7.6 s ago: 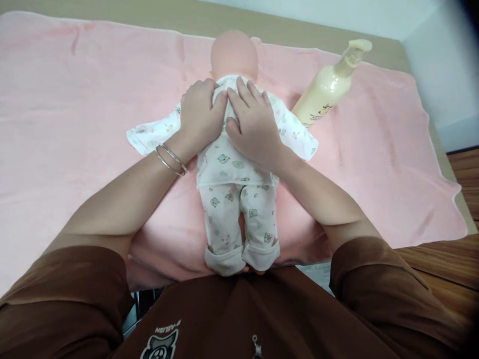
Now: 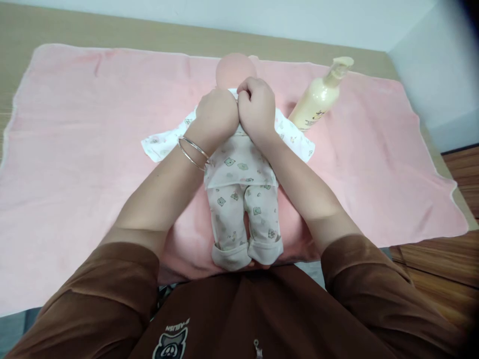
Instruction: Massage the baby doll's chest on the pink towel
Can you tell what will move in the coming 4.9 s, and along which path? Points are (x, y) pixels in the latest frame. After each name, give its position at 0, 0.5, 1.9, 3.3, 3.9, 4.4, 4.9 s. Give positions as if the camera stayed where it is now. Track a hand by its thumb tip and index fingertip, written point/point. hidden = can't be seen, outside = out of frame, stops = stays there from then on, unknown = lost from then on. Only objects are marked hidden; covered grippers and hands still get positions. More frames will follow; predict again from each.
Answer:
right hand: (246, 94)/(239, 100) (245, 98)/(248, 105) (241, 111)/(246, 98) (242, 110)/(247, 106) (242, 113)/(240, 98) (245, 103)/(246, 94) (240, 112)/(243, 114)

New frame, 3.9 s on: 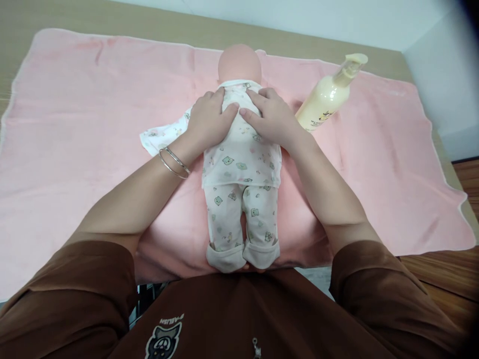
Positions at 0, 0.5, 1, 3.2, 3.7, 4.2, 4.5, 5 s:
left hand: (241, 101)/(234, 92) (245, 112)/(245, 111) (236, 103)/(236, 107) unknown
right hand: (245, 110)/(244, 94) (249, 99)/(251, 90) (243, 109)/(246, 111) (244, 102)/(247, 88) (243, 106)/(254, 94) (243, 105)/(250, 108) (246, 101)/(252, 101) (245, 104)/(252, 105)

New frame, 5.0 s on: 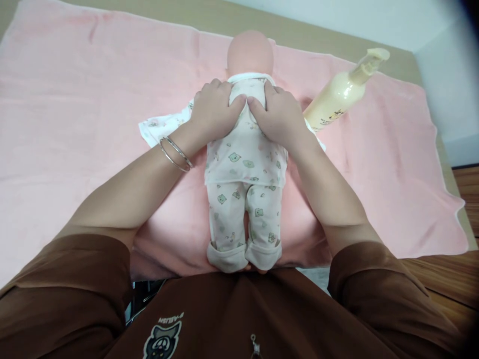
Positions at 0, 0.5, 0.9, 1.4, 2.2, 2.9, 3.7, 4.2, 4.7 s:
right hand: (254, 96)/(260, 99) (252, 98)/(261, 104) (251, 99)/(260, 101) (251, 102)/(257, 110) (250, 106)/(256, 125) (247, 111)/(246, 102) (251, 108)/(247, 109) (252, 100)/(259, 106) (256, 97)/(260, 103)

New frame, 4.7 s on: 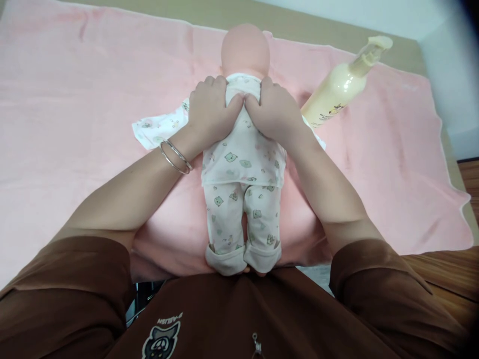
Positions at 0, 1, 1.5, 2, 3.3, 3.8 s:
left hand: (240, 95)/(233, 97) (235, 94)/(228, 90) (237, 109)/(239, 121) (237, 107)/(241, 110) (227, 98)/(229, 109) (237, 90)/(233, 86)
right hand: (251, 93)/(257, 99) (248, 92)/(259, 103) (247, 99)/(258, 104) (249, 97)/(254, 116) (248, 106)/(248, 111) (246, 90)/(256, 95)

